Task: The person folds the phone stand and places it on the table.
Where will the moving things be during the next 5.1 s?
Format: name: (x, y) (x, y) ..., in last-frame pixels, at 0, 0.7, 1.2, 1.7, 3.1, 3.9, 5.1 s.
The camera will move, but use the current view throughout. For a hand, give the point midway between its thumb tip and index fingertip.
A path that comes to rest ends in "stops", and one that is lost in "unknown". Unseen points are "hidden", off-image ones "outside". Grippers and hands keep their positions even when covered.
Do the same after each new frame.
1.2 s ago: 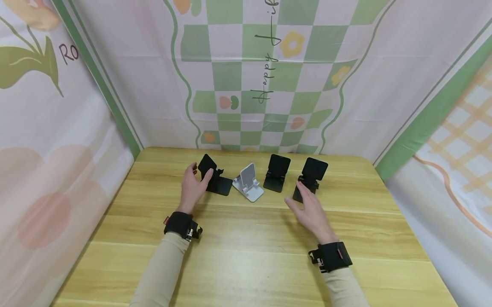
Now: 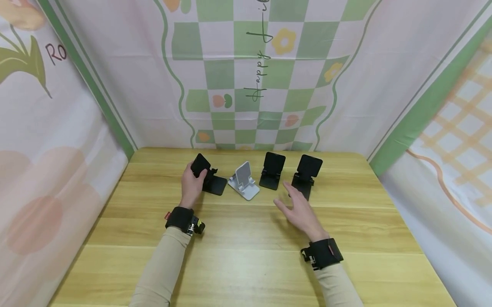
black folding phone stand: (208, 175) (206, 165) (219, 166) (230, 174) (250, 195) stops
left hand: (209, 165) (207, 152) (222, 152) (236, 159) (261, 177) (261, 182) (261, 183)
right hand: (288, 192) (287, 191) (284, 189) (280, 188) (262, 196) stops

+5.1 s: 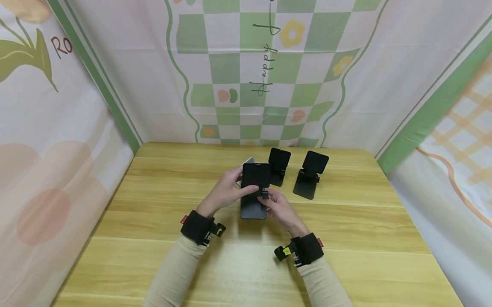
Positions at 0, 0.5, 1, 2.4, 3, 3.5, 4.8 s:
black folding phone stand: (254, 191) (254, 192) (253, 192) (252, 195) (252, 196) (252, 198) (257, 202)
left hand: (265, 180) (265, 181) (265, 179) (263, 177) (271, 172) (271, 174) (271, 185)

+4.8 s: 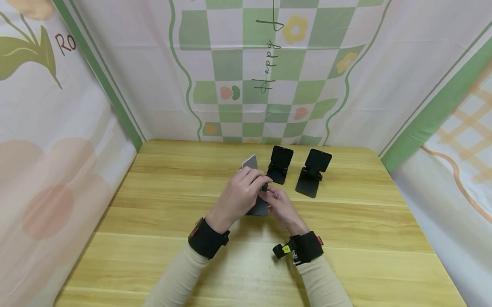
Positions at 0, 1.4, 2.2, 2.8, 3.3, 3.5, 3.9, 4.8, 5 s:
black folding phone stand: (259, 200) (259, 190) (259, 189) (260, 193) stops
left hand: (273, 183) (275, 201) (274, 198) (250, 182) (256, 187) stops

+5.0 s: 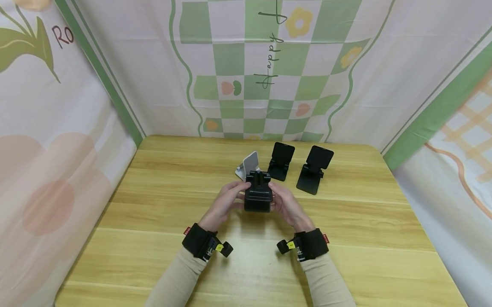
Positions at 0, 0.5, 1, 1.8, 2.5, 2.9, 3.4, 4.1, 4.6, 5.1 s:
black folding phone stand: (258, 192) (258, 191) (256, 190) (256, 190) (254, 191) (246, 189) (229, 185) (212, 188) stops
left hand: (258, 185) (258, 184) (257, 185) (257, 187) (255, 188) (247, 185) (229, 182) (212, 185) stops
right hand: (274, 187) (274, 186) (272, 186) (271, 187) (269, 187) (274, 185) (283, 181) stops

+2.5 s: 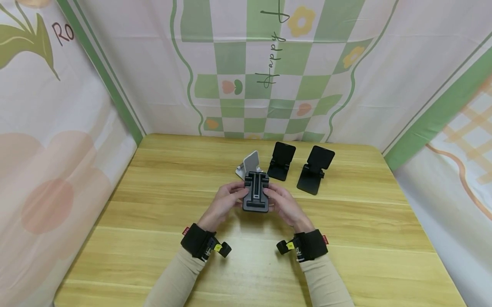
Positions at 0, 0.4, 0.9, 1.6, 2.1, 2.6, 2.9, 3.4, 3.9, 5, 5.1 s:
black folding phone stand: (256, 192) (248, 189) (231, 185) (213, 188) (214, 190) (212, 190) (212, 185) stops
left hand: (256, 188) (247, 185) (229, 182) (212, 184) (213, 186) (212, 185) (210, 185) (210, 183) (216, 172) (253, 157) (255, 157)
right hand: (270, 187) (275, 185) (283, 181) (287, 182) (287, 183) (286, 183) (286, 183) (287, 183) stops

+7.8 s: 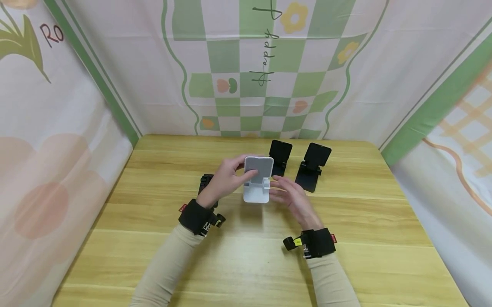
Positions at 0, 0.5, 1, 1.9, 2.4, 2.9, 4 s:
white folding phone stand: (258, 179) (260, 185) (259, 187) (258, 189) stops
left hand: (267, 166) (270, 172) (271, 174) (267, 181) (267, 180) (266, 178) (265, 176)
right hand: (285, 179) (276, 182) (273, 183) (272, 185) stops

